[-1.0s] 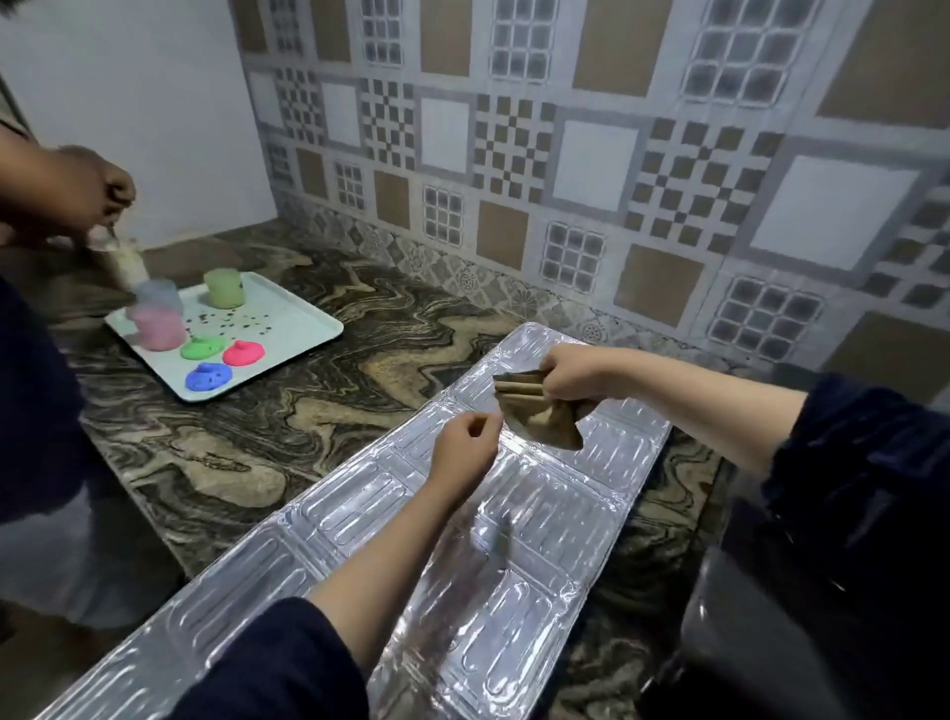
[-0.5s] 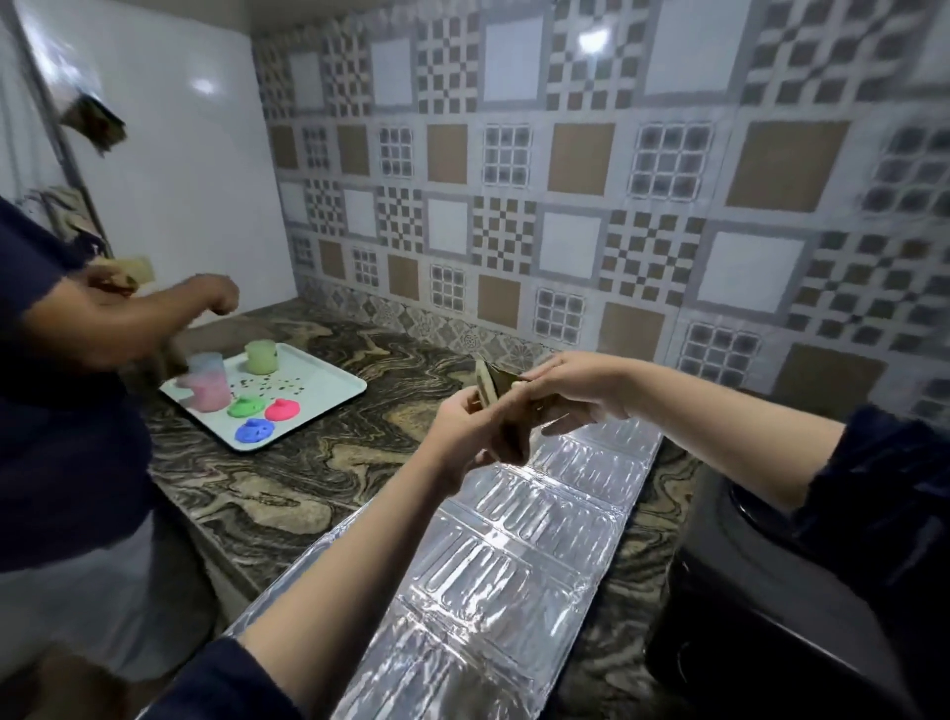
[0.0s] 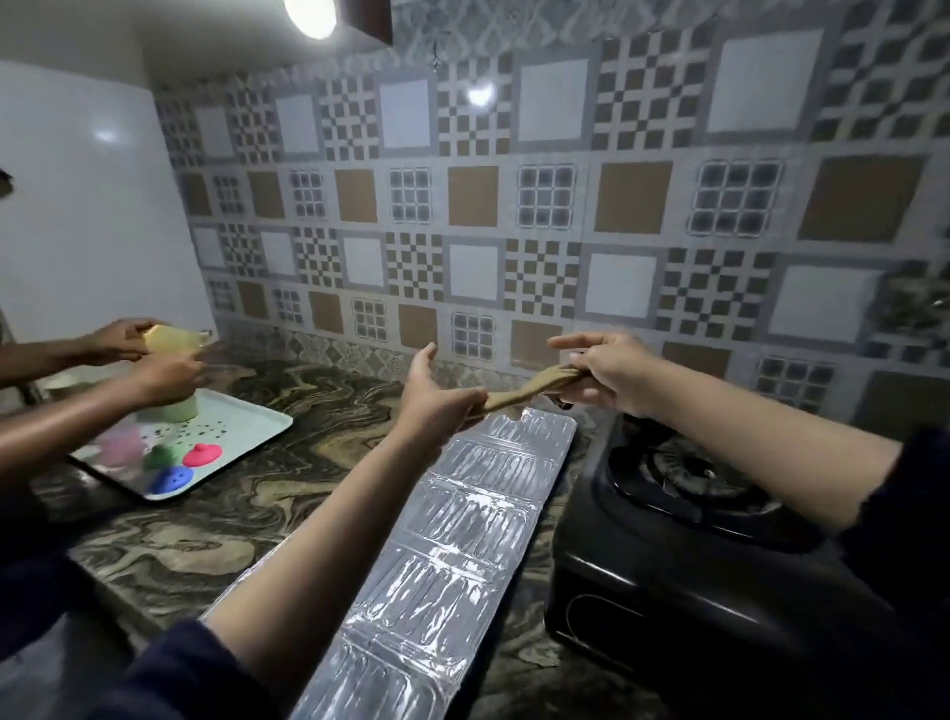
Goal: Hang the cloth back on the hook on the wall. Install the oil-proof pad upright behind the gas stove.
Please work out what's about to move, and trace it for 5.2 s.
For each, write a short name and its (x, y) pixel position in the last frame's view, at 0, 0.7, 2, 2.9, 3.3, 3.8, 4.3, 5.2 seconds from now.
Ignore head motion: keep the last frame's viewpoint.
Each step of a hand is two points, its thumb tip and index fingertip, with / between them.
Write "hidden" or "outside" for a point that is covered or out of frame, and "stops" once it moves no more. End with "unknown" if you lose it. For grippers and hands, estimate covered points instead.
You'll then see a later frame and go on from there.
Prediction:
brown cloth: (530, 389) outside outside (924, 380) (941, 376) outside hidden hidden
left hand: (488, 396)/(445, 350) (897, 328)/(850, 348) (927, 324)/(941, 294) (874, 359)/(891, 343) (881, 373)/(874, 350) (834, 365)/(817, 357) (494, 462)/(488, 463) (285, 613)/(230, 602)
right hand: (569, 362)/(548, 353) outside outside (945, 356)/(915, 327) outside/(943, 342) (872, 360)/(852, 355) (534, 446)/(514, 434) (351, 555)/(313, 527)

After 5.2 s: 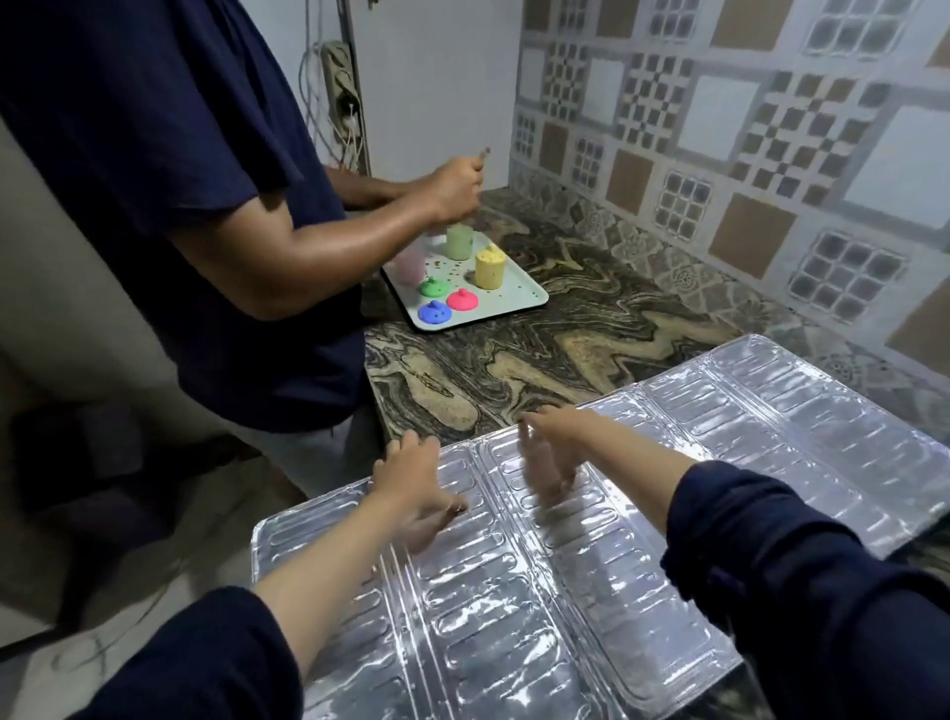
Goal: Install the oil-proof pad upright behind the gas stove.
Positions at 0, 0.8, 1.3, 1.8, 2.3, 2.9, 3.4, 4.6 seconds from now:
aluminum foil oil-proof pad: (609, 520) (622, 486) outside outside outside outside outside outside
left hand: (476, 500)/(437, 457) (442, 384)/(418, 368) (599, 181)/(569, 195) outside outside outside outside outside
right hand: (552, 479)/(525, 426) (677, 322)/(683, 294) outside outside outside outside outside outside

